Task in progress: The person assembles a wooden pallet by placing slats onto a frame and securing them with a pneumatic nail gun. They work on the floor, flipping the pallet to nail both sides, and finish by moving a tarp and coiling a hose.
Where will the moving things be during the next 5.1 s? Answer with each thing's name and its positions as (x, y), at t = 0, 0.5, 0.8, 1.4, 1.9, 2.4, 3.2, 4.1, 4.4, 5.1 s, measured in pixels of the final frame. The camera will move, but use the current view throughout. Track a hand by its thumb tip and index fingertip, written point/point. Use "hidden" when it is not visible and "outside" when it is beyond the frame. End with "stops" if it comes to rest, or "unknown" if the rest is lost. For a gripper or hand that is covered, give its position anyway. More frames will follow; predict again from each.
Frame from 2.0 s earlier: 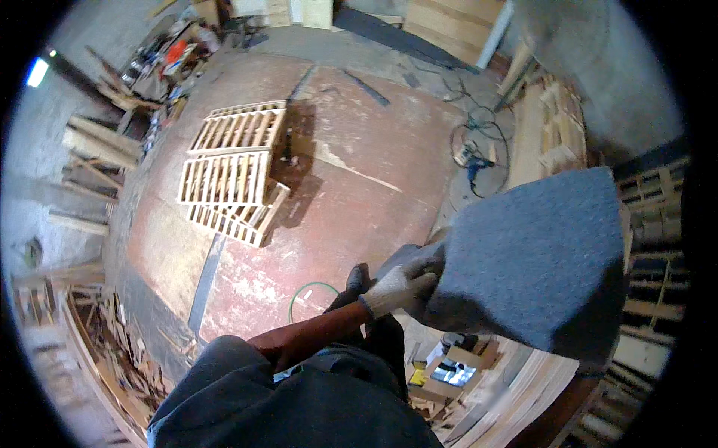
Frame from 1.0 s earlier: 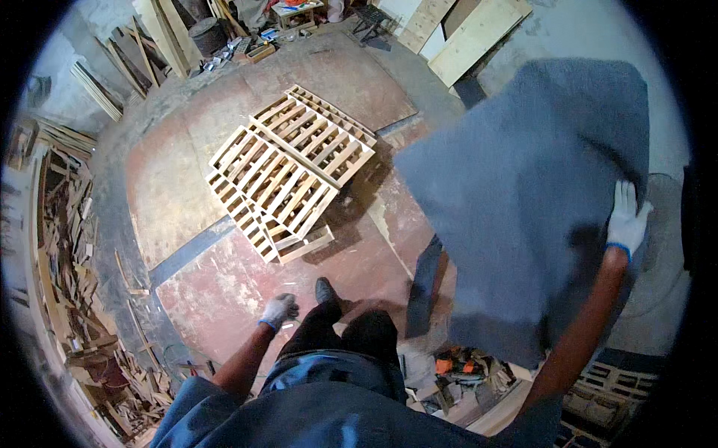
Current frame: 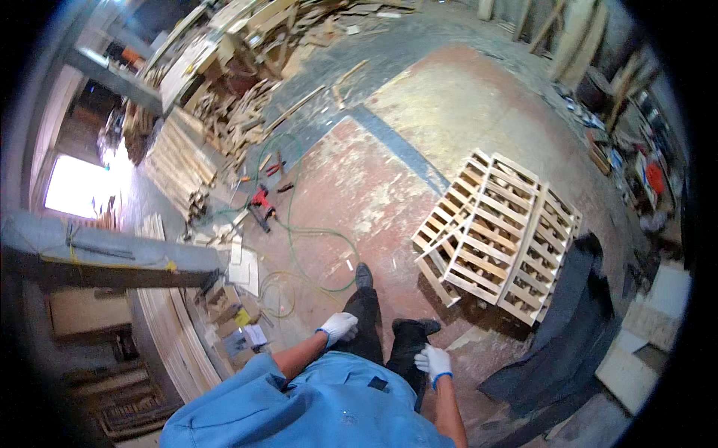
green air hose: (289, 218) (289, 218) (289, 218) (289, 218) (289, 218) (289, 218) (294, 185) (235, 142) (259, 133) (322, 58)
left hand: (358, 317)/(359, 324) (291, 178)/(297, 165) (150, 115)/(143, 91) (167, 82)/(159, 69) (211, 158)/(211, 160) (282, 217)/(285, 223) (269, 206)/(274, 210) (209, 144)/(211, 147) (191, 169)/(195, 172) (326, 185)/(323, 190)
right hand: (428, 345)/(423, 352) (461, 323)/(452, 333) (413, 253)/(413, 262) (419, 178)/(422, 187) (385, 161)/(390, 169) (335, 146)/(339, 150) (310, 134)/(315, 133) (241, 161)/(242, 169) (288, 107)/(285, 108) (295, 41)/(297, 43)

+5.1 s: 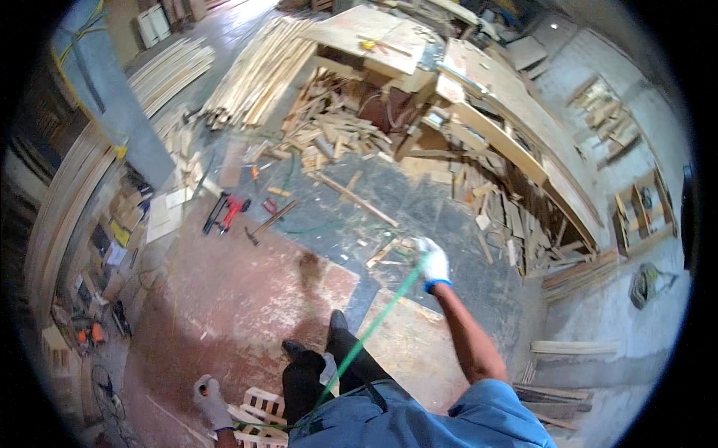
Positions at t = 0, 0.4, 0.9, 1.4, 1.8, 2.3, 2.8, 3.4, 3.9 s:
green air hose: (387, 308) (606, 315) (527, 397) (425, 440) outside outside outside outside hidden
left hand: (208, 380)/(204, 376) (318, 351)/(311, 332) (328, 387)/(335, 388) (409, 413)/(405, 414) (423, 443)/(415, 438) outside/(463, 447) outside outside outside
right hand: (419, 244)/(419, 241) (365, 385)/(349, 370) (425, 421)/(412, 418) outside (435, 433)/(427, 429) (371, 389)/(374, 395) (360, 391)/(369, 391) outside outside

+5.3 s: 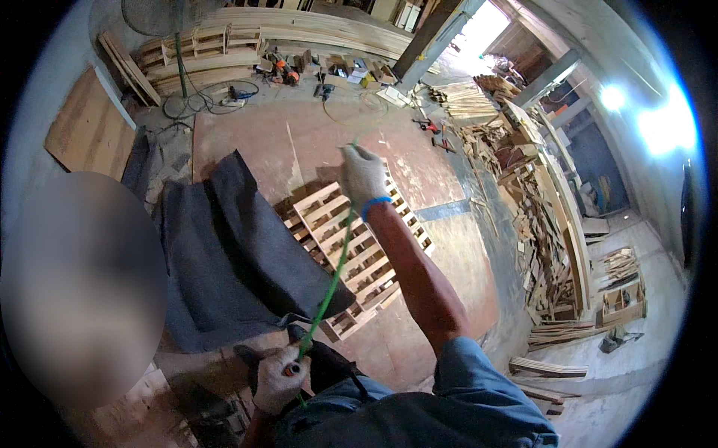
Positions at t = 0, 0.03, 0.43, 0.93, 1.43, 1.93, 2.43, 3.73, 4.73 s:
green air hose: (346, 246) (347, 241) (320, 250) (282, 197) (361, 232) (289, 184) (184, 176) (135, 173) (363, 162)
left hand: (305, 364)/(300, 349) (301, 367)/(297, 351) (223, 383)/(220, 377) (197, 351)/(200, 348) (336, 246)/(341, 255) (271, 201)/(279, 205) (185, 144)/(193, 146) (138, 143)/(146, 144) (294, 206)/(305, 206)
right hand: (345, 147)/(340, 148) (349, 143)/(344, 144) (331, 132)/(315, 121) (254, 258)/(254, 237) (306, 338)/(304, 320) (284, 303)/(286, 294) (226, 288)/(228, 281) (258, 312)/(254, 315) (359, 205)/(315, 206)

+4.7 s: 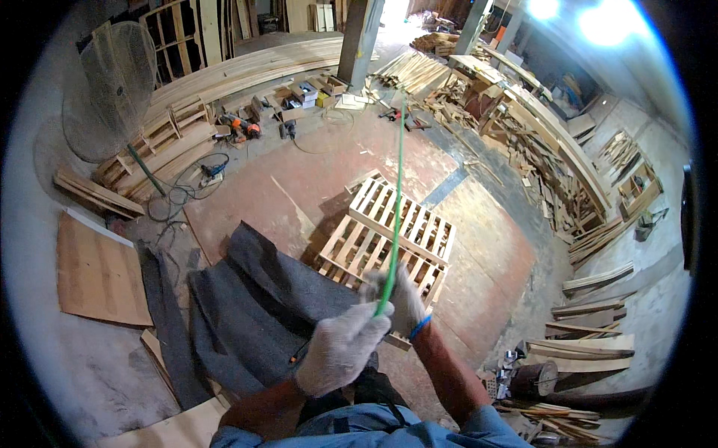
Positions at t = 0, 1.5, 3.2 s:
green air hose: (396, 235) (522, 286) (523, 327)
left hand: (377, 318)/(379, 306) (475, 400)/(472, 393) (572, 302)/(574, 292)
right hand: (403, 263)/(367, 280) (519, 318)/(507, 318) (480, 411)/(471, 417)

